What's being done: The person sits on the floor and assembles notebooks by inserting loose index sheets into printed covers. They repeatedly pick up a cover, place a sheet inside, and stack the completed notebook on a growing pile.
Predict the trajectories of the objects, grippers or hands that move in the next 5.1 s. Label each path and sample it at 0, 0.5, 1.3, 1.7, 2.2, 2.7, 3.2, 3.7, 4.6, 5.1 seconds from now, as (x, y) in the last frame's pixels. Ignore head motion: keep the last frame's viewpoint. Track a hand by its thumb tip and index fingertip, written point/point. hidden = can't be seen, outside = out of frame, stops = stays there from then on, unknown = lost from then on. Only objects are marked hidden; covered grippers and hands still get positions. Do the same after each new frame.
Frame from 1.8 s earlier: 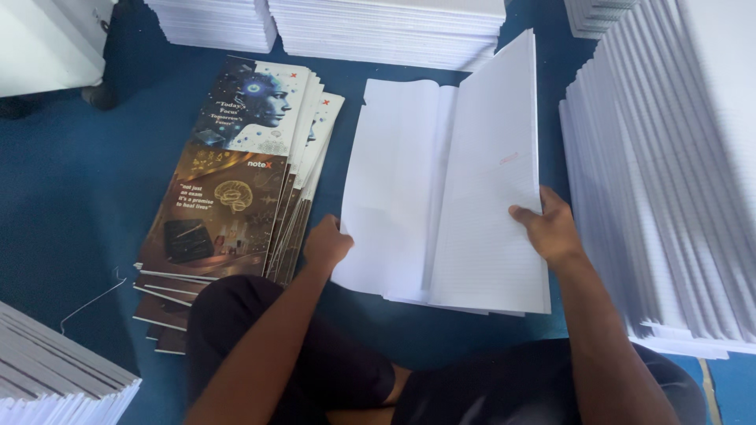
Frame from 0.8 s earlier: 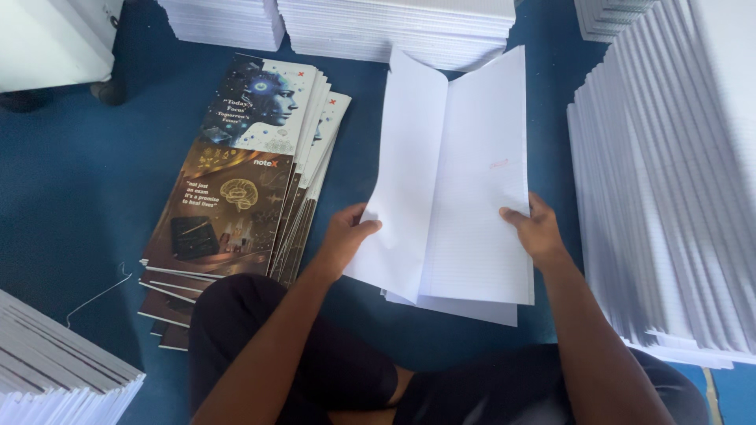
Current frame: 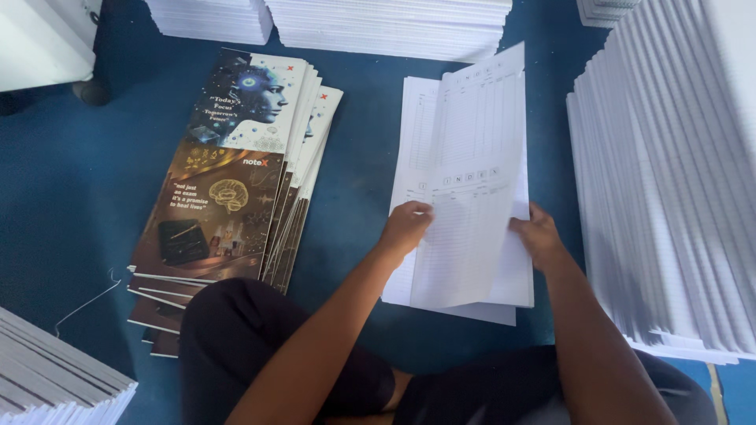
bundle of white ruled pages: (513, 242) (512, 198) hidden hidden hidden hidden hidden hidden hidden hidden
folded white index sheet: (470, 183) (463, 197) (460, 187) (454, 173) (448, 174) (446, 172) (444, 170) (443, 168) (438, 170) (432, 169)
left hand: (433, 217)/(434, 211) (437, 237)/(430, 221) (408, 192)/(418, 198) (393, 165)/(412, 172) (391, 163)/(408, 168) (390, 159)/(406, 165) (389, 157)/(405, 163) (388, 157)/(404, 163) (395, 161)/(402, 168) (397, 164)/(401, 164)
right hand: (504, 218)/(508, 206) (501, 207)/(496, 211) (494, 192)/(493, 187) (491, 178)/(486, 177) (478, 183)/(472, 183) (477, 185)/(472, 182) (474, 186)/(469, 185) (476, 186)/(470, 185) (467, 185)/(461, 188) (460, 188)/(454, 190)

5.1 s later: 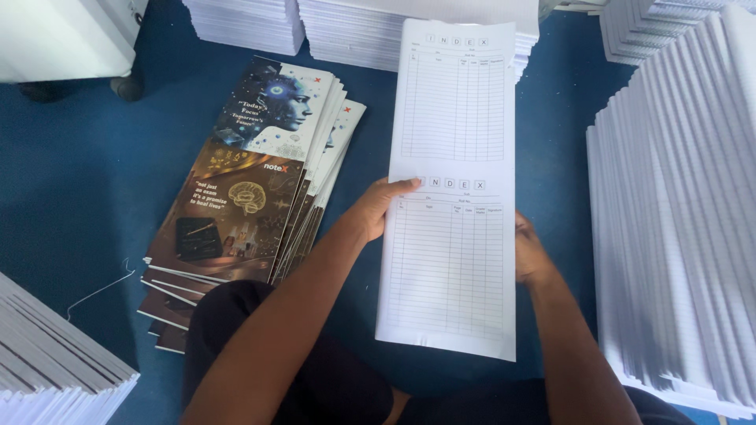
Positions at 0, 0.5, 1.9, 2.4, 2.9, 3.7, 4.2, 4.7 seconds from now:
folded white index sheet: (454, 189) (462, 197) (464, 213) (458, 220) (455, 221) (454, 228) stops
printed noteX notebook cover: (249, 159) (249, 159) (249, 159) (249, 159) (249, 159) (249, 159) (248, 161) (281, 162)
left hand: (420, 181)/(422, 181) (428, 183)/(433, 183) (420, 217)/(425, 218) (415, 250)/(415, 239) (415, 249)/(413, 237) (403, 244)/(400, 246) (304, 200)/(276, 179) (321, 219)/(293, 189)
right hand: (481, 210)/(474, 211) (528, 195)/(487, 200) (489, 213)/(498, 192) (487, 214)/(492, 202) (476, 231)/(479, 235) (473, 241)/(476, 236) (469, 242)/(473, 239) (470, 243)/(470, 238)

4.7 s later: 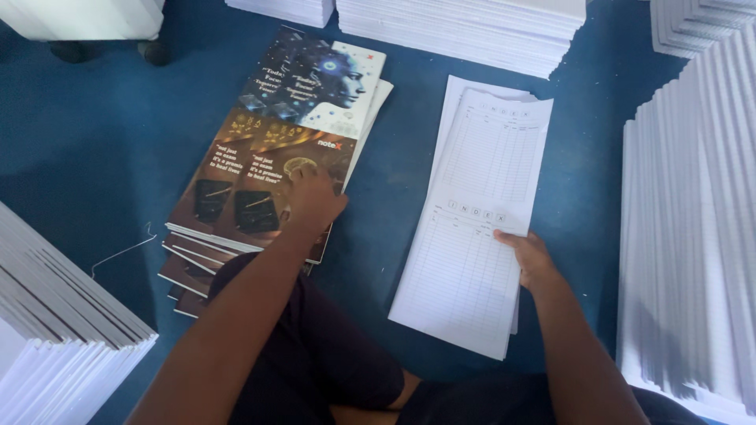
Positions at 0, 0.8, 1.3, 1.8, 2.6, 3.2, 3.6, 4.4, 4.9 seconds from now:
folded white index sheet: (476, 220) (491, 211) (548, 201) (579, 192) (582, 179) (535, 199) (540, 210) (529, 215) (541, 214)
printed noteX notebook cover: (306, 137) (383, 133) (440, 173) (446, 184) (448, 180) (469, 182) (488, 193) (468, 197) (473, 202)
left hand: (343, 198)/(316, 166) (395, 158)/(386, 161) (466, 211)/(456, 210) (473, 218)/(460, 226) (471, 217)/(464, 223) (483, 222)/(477, 224) (507, 240)/(498, 240) (415, 214)/(405, 197) (413, 204)/(408, 190)
right hand: (494, 233)/(494, 229) (512, 226)/(514, 216) (573, 221)/(584, 209) (601, 214)/(611, 200) (603, 204)/(610, 187) (540, 212)/(544, 202) (528, 216)/(530, 208) (519, 222)/(519, 215) (521, 225)/(525, 213)

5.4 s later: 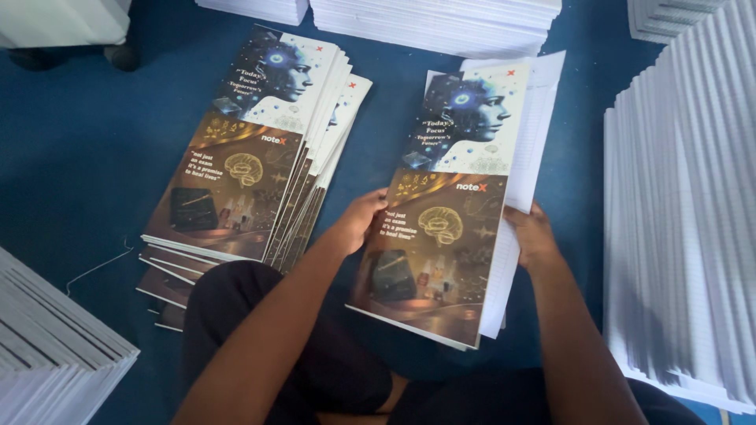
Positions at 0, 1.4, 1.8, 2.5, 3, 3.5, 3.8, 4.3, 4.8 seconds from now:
printed noteX notebook cover: (450, 185) (461, 171) (461, 167) (461, 164) (462, 162) (463, 155) (467, 158) (446, 176) (442, 185)
left hand: (385, 202)/(398, 194) (393, 163)/(405, 161) (394, 162)/(404, 159) (395, 161)/(403, 157) (396, 159)/(407, 156) (403, 156)/(416, 152) (412, 161)/(418, 154) (406, 182)/(409, 174) (402, 187)/(405, 183)
right hand: (503, 207)/(504, 194) (504, 202)/(500, 183) (506, 198)/(500, 186) (503, 197)/(498, 188) (502, 197)/(499, 188) (497, 196)/(497, 186) (513, 197)/(503, 190) (488, 207)/(485, 195) (477, 209)/(473, 200)

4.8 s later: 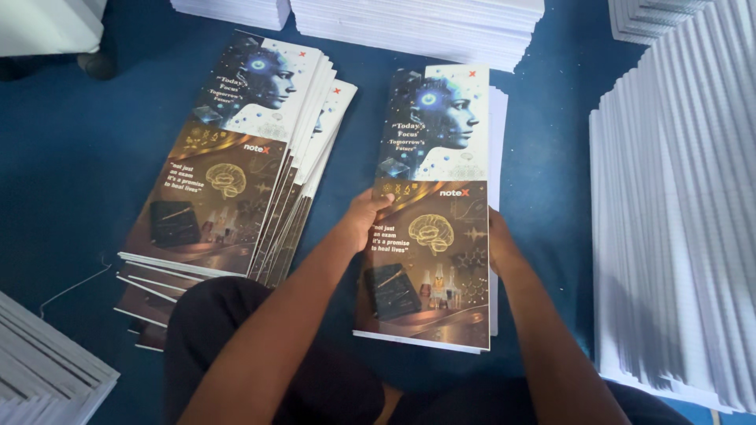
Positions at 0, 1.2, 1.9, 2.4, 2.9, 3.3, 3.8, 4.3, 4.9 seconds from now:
printed noteX notebook cover: (431, 194) (423, 172) (211, 119) outside outside outside outside outside outside
left hand: (391, 197)/(394, 192) (379, 174)/(383, 169) (99, 145)/(118, 135) outside outside outside outside outside outside
right hand: (467, 217)/(463, 209) (459, 220)/(459, 210) (266, 200)/(268, 177) outside outside outside outside outside outside

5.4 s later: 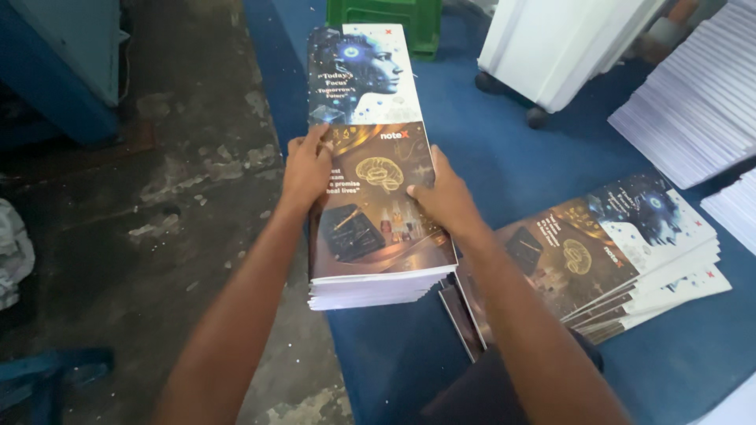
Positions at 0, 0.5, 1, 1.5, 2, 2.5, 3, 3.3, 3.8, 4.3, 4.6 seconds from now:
left hand: (327, 145)/(324, 122) (352, 143)/(342, 129) (519, 146)/(523, 137) (747, 294)/(752, 289) (738, 418)/(748, 418) outside outside outside outside outside outside
right hand: (410, 185)/(428, 149) (428, 170)/(431, 154) (577, 162)/(560, 164) (730, 303)/(718, 292) outside outside outside outside outside outside outside

